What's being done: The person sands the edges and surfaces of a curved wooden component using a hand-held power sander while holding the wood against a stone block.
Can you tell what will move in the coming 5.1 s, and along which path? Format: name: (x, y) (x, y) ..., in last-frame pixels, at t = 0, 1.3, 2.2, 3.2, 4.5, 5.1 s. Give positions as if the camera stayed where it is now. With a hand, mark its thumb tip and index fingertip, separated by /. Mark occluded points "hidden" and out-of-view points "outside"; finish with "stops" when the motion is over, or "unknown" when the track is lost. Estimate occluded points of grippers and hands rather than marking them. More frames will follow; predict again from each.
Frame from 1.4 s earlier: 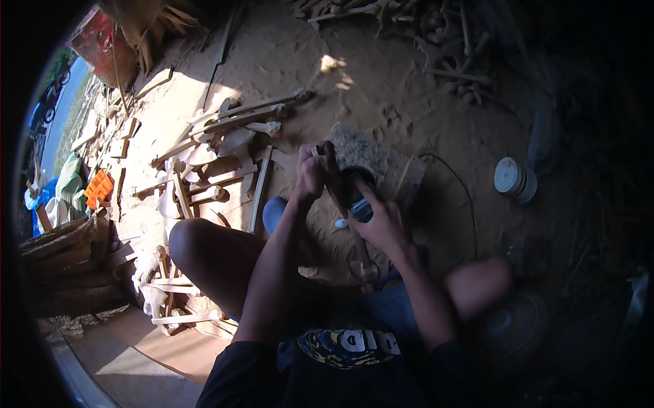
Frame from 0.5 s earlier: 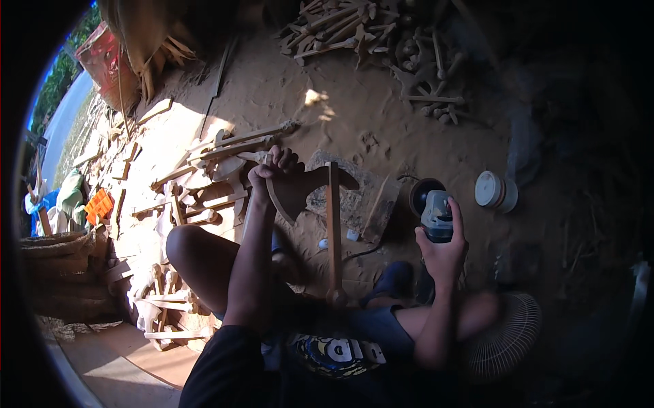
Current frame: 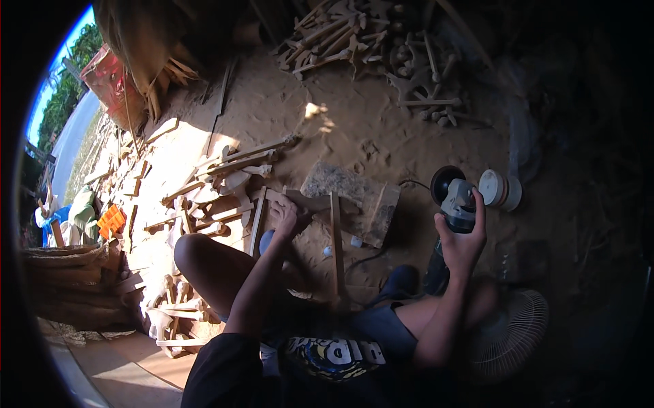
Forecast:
wooden axe-shaped piece: (335, 216) (354, 204) (365, 202) stops
hand-held power sander: (458, 216) (462, 222) (399, 265) (368, 269) (406, 267) (429, 253)
left hand: (307, 208)/(287, 202) (347, 223)/(335, 226) (345, 218)/(349, 204) stops
right hand: (443, 216)/(474, 190) (450, 217)/(481, 200) (382, 266)/(416, 255) (358, 277)/(384, 256) (391, 268)/(421, 256) (413, 252)/(441, 246)

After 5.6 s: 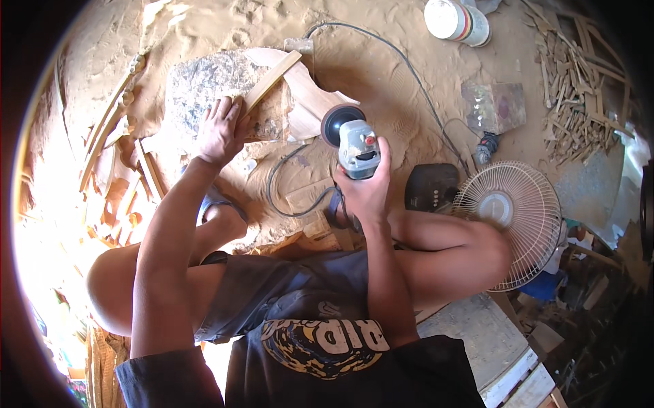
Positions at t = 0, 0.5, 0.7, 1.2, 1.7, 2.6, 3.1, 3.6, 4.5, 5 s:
hand-held power sander: (360, 158) (393, 122) (389, 134) (378, 142) (317, 162) (342, 143) (326, 135) (309, 128) (360, 126) (356, 127)
right hand: (341, 169)/(376, 137) (371, 128)/(412, 106) (364, 140)/(406, 117) (357, 149)/(398, 125) (312, 176)/(335, 128) (334, 159)/(358, 115) (327, 152)/(348, 103) (315, 148)/(334, 98) (348, 145)/(379, 108) (349, 148)/(379, 110)

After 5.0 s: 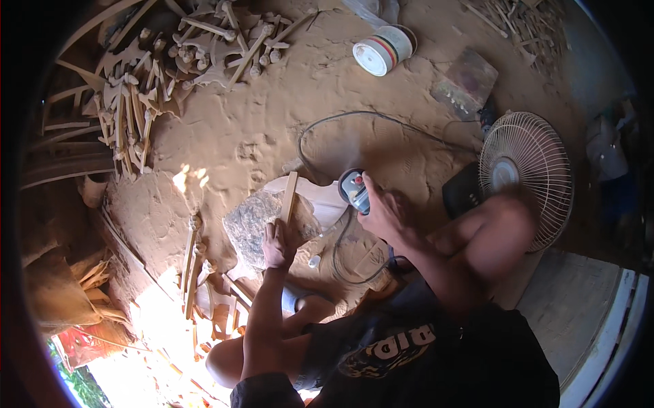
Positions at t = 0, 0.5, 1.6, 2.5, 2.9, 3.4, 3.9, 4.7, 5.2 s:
wooden axe-shaped piece: (288, 202) (270, 210) (307, 227) (312, 225) (310, 227) (311, 227) (312, 226) stops
hand-held power sander: (360, 197) (371, 169) (353, 174) (376, 200) (363, 180) (376, 218) (317, 214) (319, 217) (317, 210)
left hand: (292, 229)/(283, 218) (291, 229)/(286, 225) (337, 243)/(332, 248) (337, 243)/(331, 247) (336, 243)/(331, 247) (338, 245)/(343, 249) (337, 245)/(343, 247) stops
right hand: (364, 214)/(367, 176) (369, 162)/(380, 145) (333, 180)/(344, 141) (352, 203)/(372, 165) (342, 186)/(356, 147) (360, 224)/(377, 179) (313, 227)/(298, 190) (320, 229)/(302, 193) (316, 220)/(303, 182)

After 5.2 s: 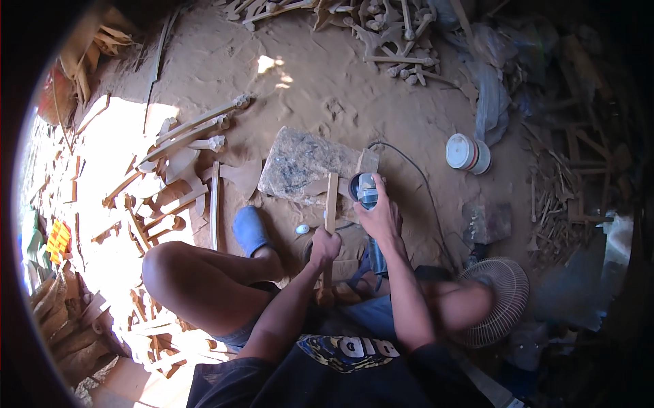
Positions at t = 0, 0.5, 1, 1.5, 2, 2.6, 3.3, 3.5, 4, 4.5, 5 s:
wooden axe-shaped piece: (331, 203) (331, 204) (331, 204) (330, 203) (331, 202) (302, 181) stops
hand-held power sander: (369, 200) (358, 196) (365, 193) (359, 193) (416, 208) (411, 224) (379, 213) (383, 211) (381, 211) (383, 210) (375, 212)
left hand: (334, 235)/(333, 236) (334, 235)/(331, 234) (335, 236)/(333, 238) (333, 235)/(330, 236) (337, 224)/(337, 226) (296, 202)/(293, 196) (293, 201)/(289, 196) stops
right hand: (360, 205)/(379, 174) (350, 203)/(365, 170) (357, 197)/(374, 167) (353, 200)/(369, 168) (403, 202)/(431, 179) (402, 220)/(428, 196) (365, 212)/(389, 183) (371, 213)/(394, 185) (367, 214)/(389, 185) (371, 210)/(394, 182) (362, 210)/(387, 182)

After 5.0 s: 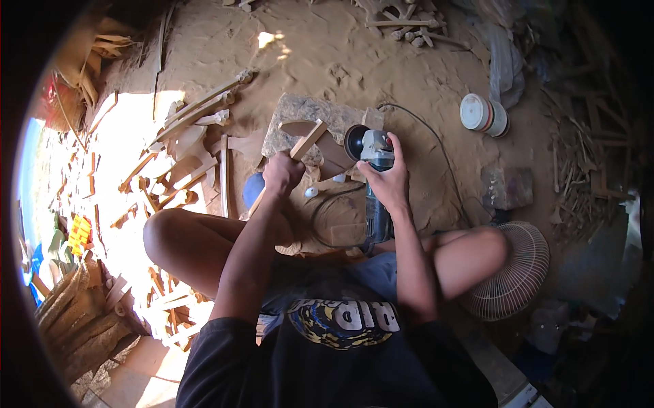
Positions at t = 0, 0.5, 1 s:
hand-held power sander: (377, 166) (361, 163) (368, 167)
right hand: (362, 164)/(389, 135) (344, 163)/(370, 130) (350, 165)/(377, 136)

